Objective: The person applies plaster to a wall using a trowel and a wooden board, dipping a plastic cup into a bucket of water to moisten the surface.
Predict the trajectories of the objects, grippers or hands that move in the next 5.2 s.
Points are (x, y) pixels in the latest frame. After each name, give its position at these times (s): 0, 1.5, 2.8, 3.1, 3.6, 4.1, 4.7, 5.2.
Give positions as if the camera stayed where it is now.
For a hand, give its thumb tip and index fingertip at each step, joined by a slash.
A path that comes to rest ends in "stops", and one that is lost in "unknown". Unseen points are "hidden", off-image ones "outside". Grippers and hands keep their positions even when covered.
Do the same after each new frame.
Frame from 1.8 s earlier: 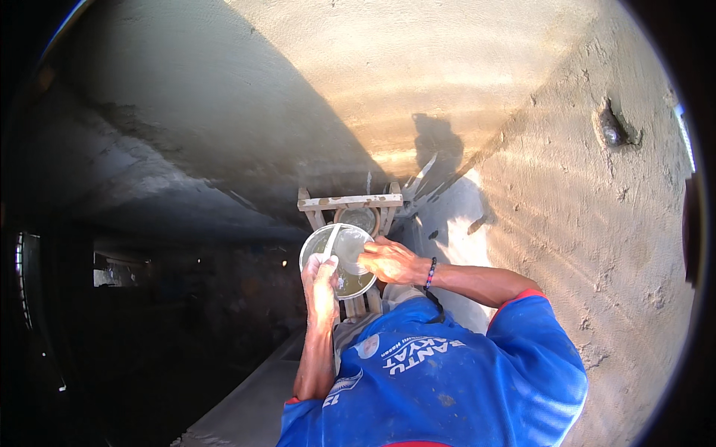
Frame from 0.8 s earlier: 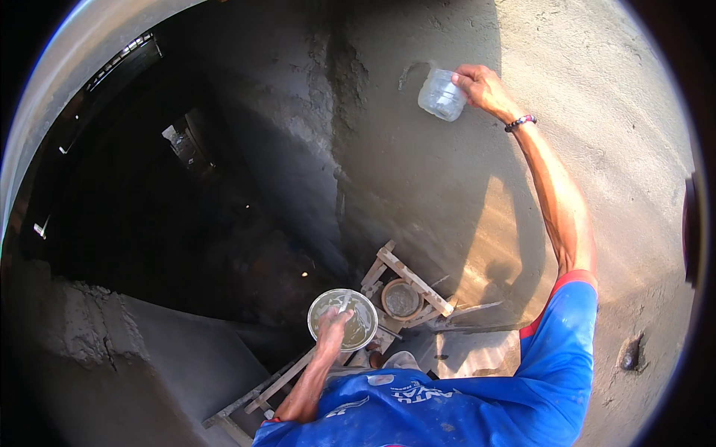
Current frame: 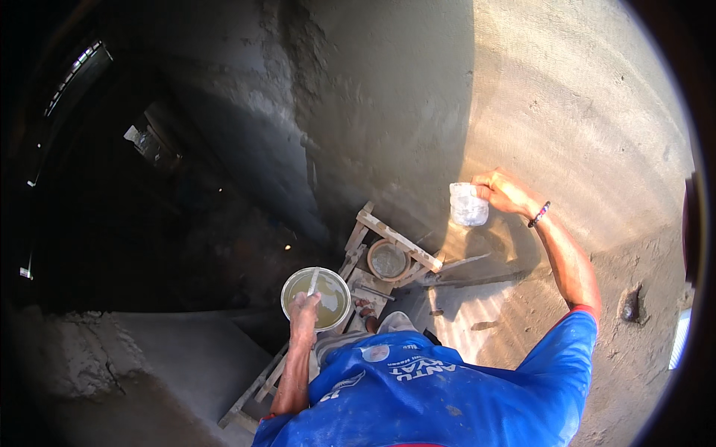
white plastic bucket: (315, 298) (345, 301) (385, 287) (389, 286) (378, 278) (366, 281) (388, 276) (392, 281)
clear plastic cup: (469, 205) (555, 303) (379, 305) (381, 301) (411, 287) (490, 265) hidden hidden
left hand: (317, 295)/(316, 302) (341, 297)/(334, 304) (388, 285)/(383, 292) (394, 284)/(388, 290) (379, 274)/(372, 282) (369, 278)/(363, 284) (390, 279)/(385, 285) (395, 280)/(388, 287)
right hand: (476, 193)/(482, 192) (561, 309)/(561, 309) (383, 298)/(382, 294) (383, 289)/(382, 286) (422, 307)/(422, 304) (500, 255)/(501, 262) (385, 298)/(385, 296) (380, 286)/(378, 279)

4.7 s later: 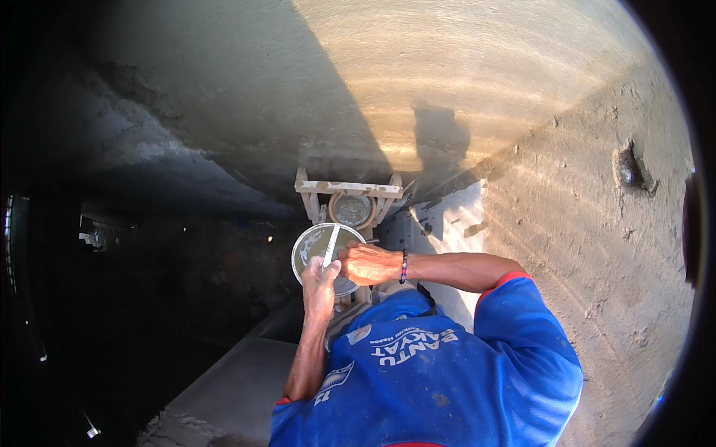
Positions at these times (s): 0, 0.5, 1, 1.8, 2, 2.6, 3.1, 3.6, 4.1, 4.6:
white plastic bucket: (330, 258) (336, 261) (323, 260) (331, 266) (338, 253) (334, 247) (326, 239) (321, 260) (317, 278) (308, 276)
clear plastic cup: hidden hidden (366, 237) (441, 212) (386, 249) (371, 248) (359, 247) (399, 185) (473, 193) (418, 179)
left hand: (333, 262)/(332, 269) (338, 260)/(336, 269) (317, 262)/(316, 273) (332, 268)/(329, 278) (342, 258)/(344, 260) (352, 246)/(350, 248) (327, 244)/(328, 251) (315, 268)/(314, 275) (311, 289)/(311, 294) (306, 291)/(306, 295)
right hand: (346, 274)/(346, 271) (336, 262)/(331, 257) (383, 256)/(385, 254) (447, 216)/(450, 216) (400, 251)/(403, 250) (343, 253)/(343, 247) (386, 263)/(377, 257) (407, 195)/(405, 193) (471, 198)/(474, 199) (421, 177)/(425, 178)

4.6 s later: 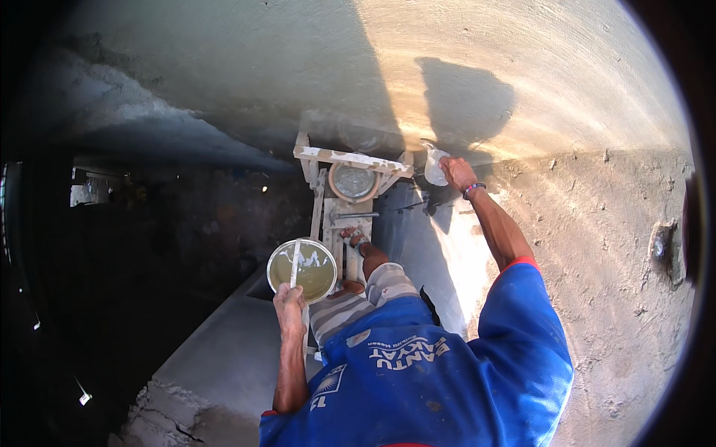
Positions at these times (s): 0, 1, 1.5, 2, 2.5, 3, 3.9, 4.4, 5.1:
white plastic bucket: (302, 270) (292, 292) (290, 313) (296, 323) (281, 302) (298, 293) (312, 280) (307, 279) (298, 289)
clear plastic cup: (436, 167) (386, 157) (269, 132) (264, 147) (394, 196) (435, 233) (463, 239) (439, 223) (379, 146)
left hand: (299, 287)/(298, 292) (297, 310)/(297, 315) (299, 328)/(301, 332) (296, 331)/(298, 336) (278, 312)/(279, 316) (287, 306)/(287, 311) (303, 301)/(305, 302) (306, 302)/(306, 303) (306, 312)/(309, 312)
right hand: (441, 166)/(444, 166) (389, 170)/(388, 168) (269, 142)/(273, 141) (268, 169)/(274, 161) (408, 231)/(410, 230) (444, 251)/(446, 253) (469, 241)/(469, 245) (441, 233)/(442, 234) (376, 144)/(377, 145)

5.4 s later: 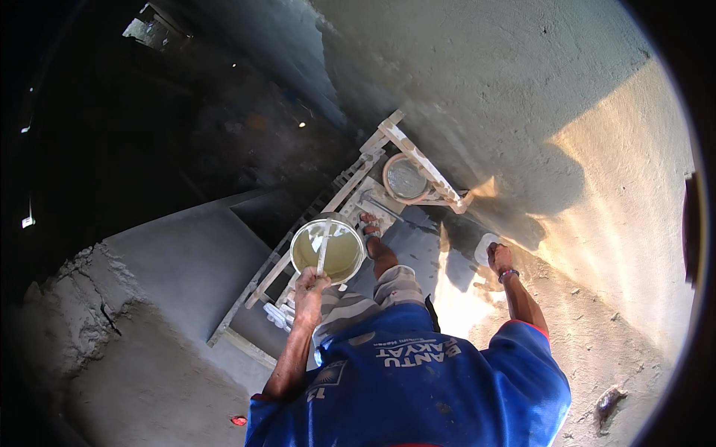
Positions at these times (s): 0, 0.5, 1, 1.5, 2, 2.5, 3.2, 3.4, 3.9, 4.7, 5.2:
white plastic bucket: (327, 250) (324, 243) (312, 252) (284, 282) (293, 316) (315, 332) (321, 319) (312, 308) (308, 303) stops
clear plastic cup: (487, 249) (509, 250) (380, 230) (276, 337) (276, 337) (276, 337) (276, 337) (276, 337) (276, 337) hidden hidden
pointed trowel with wooden handle: hidden hidden (312, 293) (312, 293) (310, 288) (309, 282) (306, 255) (316, 232) (316, 244) (314, 239) (280, 260)
left hand: (328, 280)/(328, 278) (328, 272)/(326, 272) (323, 271)/(322, 268) (293, 297)/(295, 294) (307, 327)/(308, 327) (335, 355)/(333, 355) (334, 334)/(338, 335) (322, 319)/(329, 322) (319, 309)/(321, 311) (296, 330)/(286, 331) (279, 318)/(279, 310)
right hand: (489, 248)/(491, 249) (519, 235)/(518, 235) (373, 251)/(375, 246) (307, 277)/(308, 272) (335, 243)/(326, 240) (321, 266)/(317, 269) (335, 227)/(328, 225) (348, 207)/(345, 203) (342, 228)/(338, 222) (337, 226)/(338, 215) (320, 243)/(317, 238)

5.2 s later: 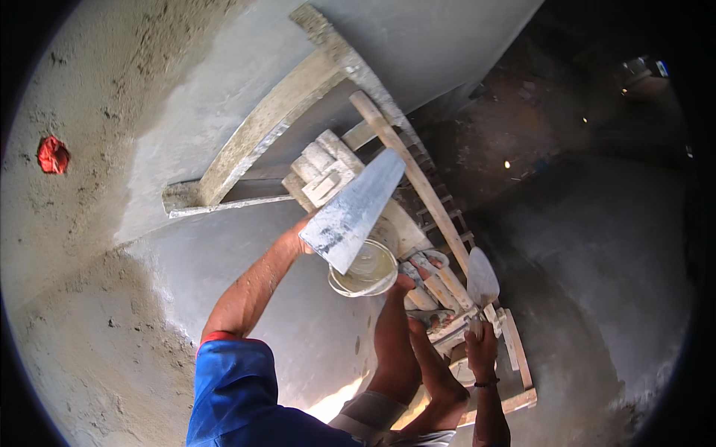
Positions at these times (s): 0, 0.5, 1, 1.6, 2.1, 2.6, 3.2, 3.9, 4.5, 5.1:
pointed trowel with wooden handle: (481, 286) (537, 316) (498, 391) (438, 418) (441, 405) (461, 397) (465, 390) (464, 380) (468, 383) (471, 381)
long flat plastering float: (354, 210) (497, 283) (500, 319) (475, 354) (453, 347) (468, 374) (473, 376) (510, 354) (489, 361) (482, 349)
left hand: (341, 212)/(354, 203) (466, 303)/(477, 287) (491, 298)/(492, 296) (475, 337)/(464, 339) (447, 333)/(441, 333) (463, 365)/(455, 354) (468, 367)/(458, 359) (518, 349)/(502, 346) (496, 351)/(497, 340) (491, 343)/(480, 341)
right hand: (469, 333)/(477, 328) (500, 351)/(510, 335) (454, 393)/(460, 392) (404, 413)/(406, 415) (430, 389)/(429, 385) (448, 382)/(452, 380) (434, 380)/(432, 383) (443, 370)/(442, 370) (449, 367)/(445, 366) (444, 364)/(443, 363)

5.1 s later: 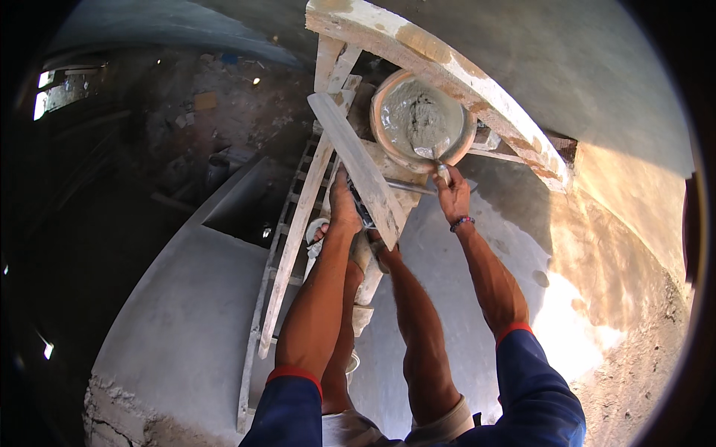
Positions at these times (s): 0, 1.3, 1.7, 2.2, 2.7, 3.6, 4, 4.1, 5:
pointed trowel with wooden handle: (430, 148) (452, 191) (466, 203) (450, 154) (451, 219) (444, 183) stops
long flat plastering float: (360, 170) (411, 156) (410, 158) (367, 160) (328, 95) hidden hidden hidden hidden
left hand: (339, 163)/(360, 160) (400, 155)/(422, 143) (403, 160)/(424, 150) (357, 179)/(377, 168) (322, 101)/(358, 78) unknown
right hand: (437, 176)/(439, 170) (438, 249)/(453, 230) (441, 267)/(459, 252) (459, 206)/(464, 186) (458, 226)/(462, 202) (507, 325)/(514, 308) (511, 319)/(518, 303) (511, 321)/(517, 304) (504, 295)/(511, 283)

